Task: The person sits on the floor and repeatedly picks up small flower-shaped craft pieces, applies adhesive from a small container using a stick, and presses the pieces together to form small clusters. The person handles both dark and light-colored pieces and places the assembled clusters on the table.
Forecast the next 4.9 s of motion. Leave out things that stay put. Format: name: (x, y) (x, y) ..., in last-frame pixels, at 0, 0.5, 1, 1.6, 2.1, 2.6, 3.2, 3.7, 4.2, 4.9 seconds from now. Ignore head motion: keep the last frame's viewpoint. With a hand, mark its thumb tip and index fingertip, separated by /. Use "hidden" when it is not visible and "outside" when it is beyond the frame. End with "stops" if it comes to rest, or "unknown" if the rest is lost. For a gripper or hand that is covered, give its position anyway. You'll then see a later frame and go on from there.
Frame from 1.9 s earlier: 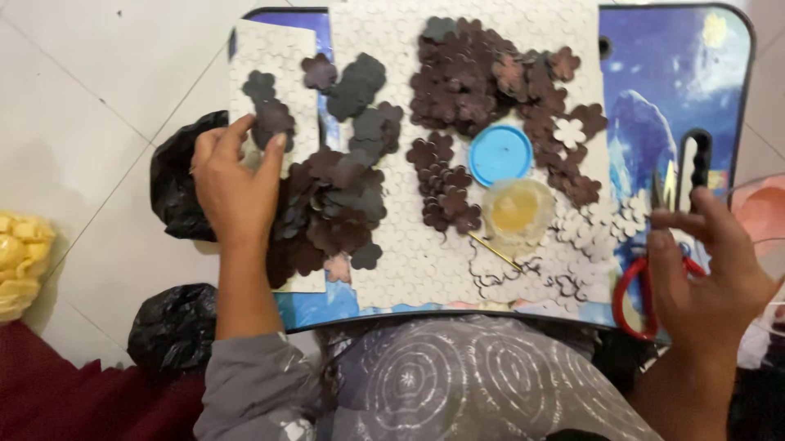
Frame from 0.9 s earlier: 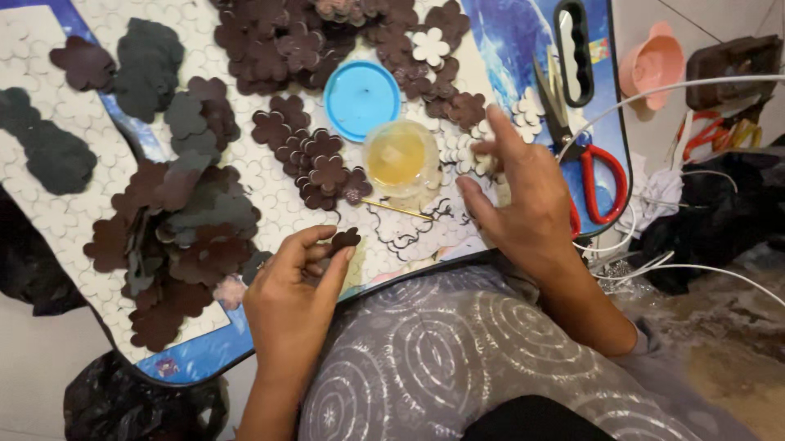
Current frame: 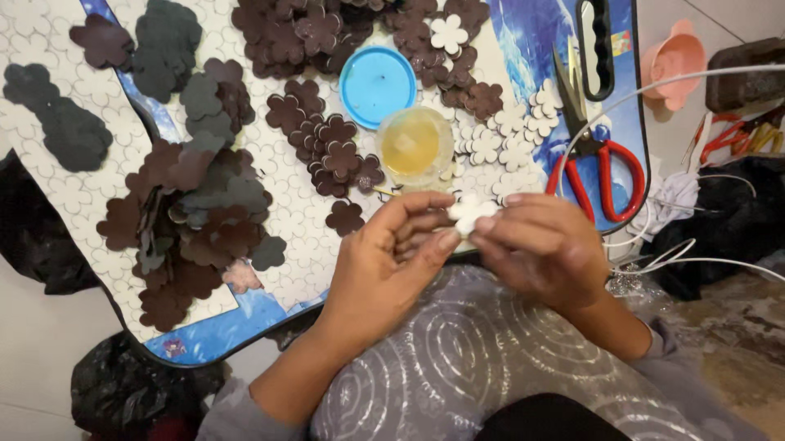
brown flower cutout: (345, 218) (345, 218) (345, 218) (345, 218) (345, 218) (345, 218) (345, 218) (351, 226) (386, 252) (397, 273)
white-backed brown flower cutout: (472, 212) (409, 227) (386, 212) (397, 209) (398, 219) (395, 227) (397, 215) (402, 231) (415, 255) (404, 272)
left hand: (447, 242)/(447, 209) (397, 233)/(394, 211) (372, 222)/(369, 192) (374, 215)/(365, 170) (378, 223)/(360, 167) (375, 225)/(348, 169) (333, 216)/(308, 197) (356, 233)/(337, 216) (358, 232)/(363, 181) (363, 235)/(367, 183)
right hand: (480, 227)/(514, 202) (412, 205)/(429, 152) (383, 196)/(414, 144) (438, 248)/(427, 214) (428, 232)/(401, 215) (446, 211)/(425, 196) (421, 216)/(428, 184) (429, 230)/(442, 170) (437, 244)/(430, 174) (422, 259)/(405, 188)

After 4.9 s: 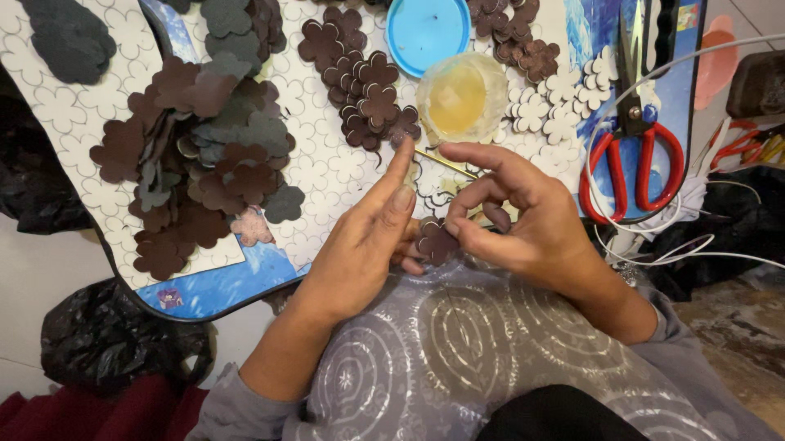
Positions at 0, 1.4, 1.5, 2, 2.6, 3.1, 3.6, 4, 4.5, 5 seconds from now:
brown flower cutout: (432, 241) (441, 218) (445, 208) (446, 201) (443, 199) (350, 143) (335, 44) stops
white-backed brown flower cutout: (438, 241) (444, 216) (448, 206) (447, 200) (444, 198) (352, 141) (335, 43) stops
small heap of brown flowers: (518, 34) (518, 34) (518, 34) (518, 34) (518, 34) (518, 34) (518, 34) (518, 34) (502, 14) (508, 67)
left hand: (405, 195)/(407, 142) (441, 242)/(380, 129) (445, 239)/(372, 122) (436, 209)/(373, 119) (435, 210)/(367, 117) (350, 146)/(242, 68) (350, 55)/outside (289, 111)/(247, 60) (308, 186)/(288, 156) (311, 176)/(287, 140)
right hand: (460, 229)/(451, 150) (466, 215)/(474, 134) (473, 203)/(489, 123) (473, 202)/(492, 123) (470, 202)/(490, 121) (541, 184)/(604, 108) (679, 227)/(648, 102) (565, 76)/outside outside (532, 55)/outside

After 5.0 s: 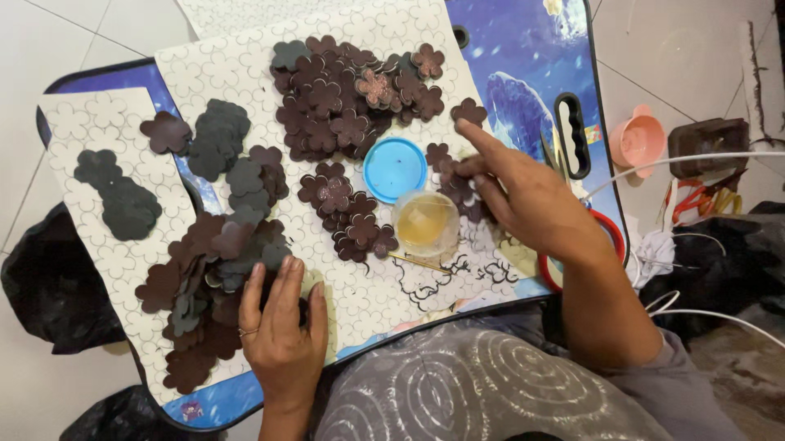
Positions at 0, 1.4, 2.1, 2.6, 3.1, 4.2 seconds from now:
red-handled scissors: (574, 211) (574, 211) (574, 211) (577, 242) (567, 229) (567, 226)
small heap of brown flowers: (464, 186) (477, 198) stops
dark brown flower piece: (469, 114) (483, 177) hidden hidden hidden hidden
left hand: (315, 287)/(295, 263) (342, 286)/(316, 258) (362, 277)/(338, 244) (326, 258)/(339, 228) (320, 257)/(337, 224) (375, 259)/(344, 210)
right hand: (478, 181)/(466, 115) (480, 167)/(505, 102) (560, 235)/(608, 190) (557, 267)/(613, 195) (563, 251)/(620, 189) (545, 236)/(610, 181)

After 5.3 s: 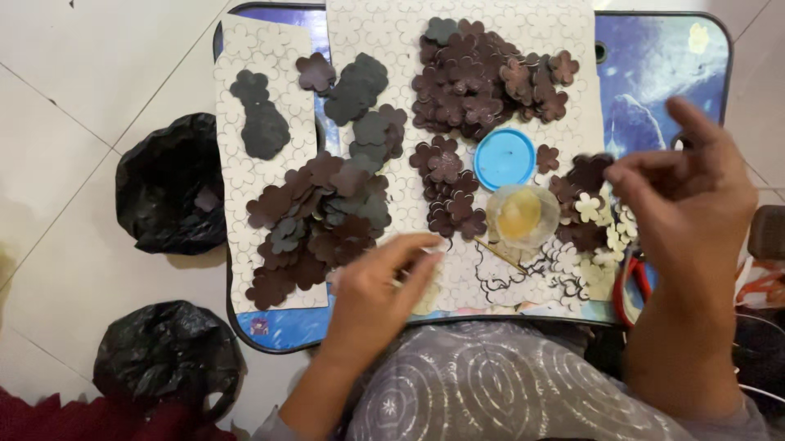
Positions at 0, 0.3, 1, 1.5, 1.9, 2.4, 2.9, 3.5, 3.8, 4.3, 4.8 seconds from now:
white-backed brown flower cutout: (589, 207) (589, 207) (589, 207) (589, 207) (589, 196) (586, 197) (583, 209) (553, 274) (469, 259) (457, 252) (468, 247)
brown flower cutout: hidden hidden hidden hidden hidden (351, 245) (403, 269) (439, 251) stops
layered brown flower piece: (592, 170) (569, 149) stops
left hand: (435, 261)/(434, 241) (346, 190)/(329, 167) (329, 192)/(318, 161) (351, 258)/(330, 243) (354, 254)/(340, 244) (356, 261)/(355, 260) (396, 275)/(391, 260) (475, 283)/(474, 251) (474, 266)/(473, 247) (457, 253)/(458, 231) (461, 249)/(462, 228)
right hand: (609, 165)/(665, 108) (596, 149)/(666, 92) (608, 177)/(671, 128) (610, 192)/(664, 149) (601, 205)/(647, 166) (592, 206)/(643, 169) (579, 223)/(640, 176) (571, 283)/(622, 217) (517, 257)/(548, 208) (491, 260)/(515, 217) (505, 287)/(536, 257)

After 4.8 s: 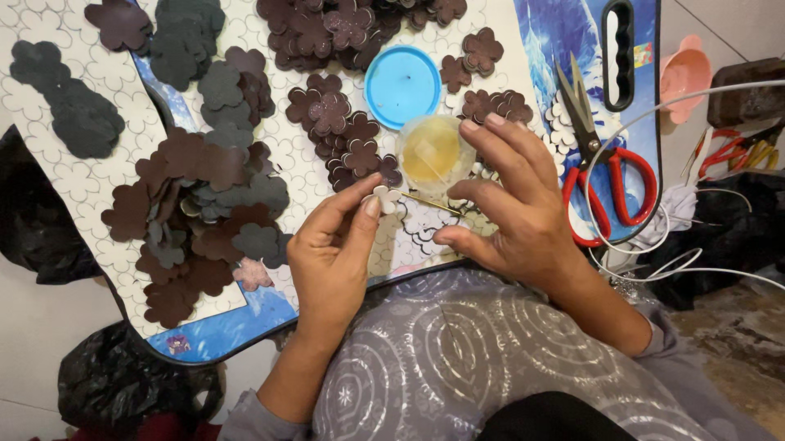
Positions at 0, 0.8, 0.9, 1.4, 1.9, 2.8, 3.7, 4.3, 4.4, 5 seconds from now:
white-backed brown flower cutout: (384, 200) (416, 213) (415, 216) (411, 225) (412, 252) (441, 232) (434, 262) (433, 247) (430, 245) (423, 241)
brown flower cutout: (348, 213) (348, 213) (348, 213) (348, 213) (348, 213) (383, 246) (415, 261) (416, 251) stops
left hand: (374, 204)/(372, 178) (395, 224)/(385, 174) (395, 224)/(384, 175) (390, 230)/(380, 181) (393, 248)/(391, 197) (372, 250)/(368, 237) (378, 246)/(401, 206) (370, 240)/(397, 198) (366, 237)/(394, 195) (365, 236)/(393, 197)
right hand: (430, 237)/(462, 193) (451, 238)/(418, 221) (450, 237)/(421, 220) (460, 233)/(431, 217) (431, 239)/(435, 204) (460, 237)/(473, 146) (456, 271)/(436, 174) (454, 256)/(454, 158) (453, 254)/(456, 158) (440, 248)/(448, 160)

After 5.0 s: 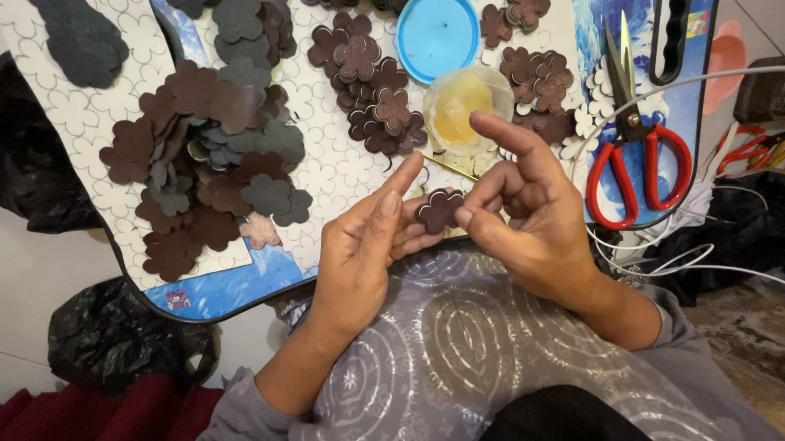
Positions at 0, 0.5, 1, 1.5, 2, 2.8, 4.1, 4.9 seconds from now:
white-backed brown flower cutout: (443, 209) (436, 207) (432, 207) (440, 208) (435, 211) (442, 209) (366, 89) hidden
brown flower cutout: (438, 212) (434, 209) (430, 208) (439, 209) (434, 212) (440, 211) (365, 90) hidden
left hand: (385, 195)/(416, 158) (431, 216)/(411, 150) (426, 212)/(405, 149) (427, 211)/(389, 136) (429, 214)/(387, 140) (440, 232)/(392, 148) (378, 103)/(279, 1) (363, 175)/(339, 133)
right hand: (463, 216)/(481, 120) (458, 220)/(473, 123) (453, 230)/(467, 129) (459, 226)/(461, 129) (457, 216)/(466, 124) (465, 212)/(480, 119) (547, 158)/(586, 69) (545, 128)/(629, 21)

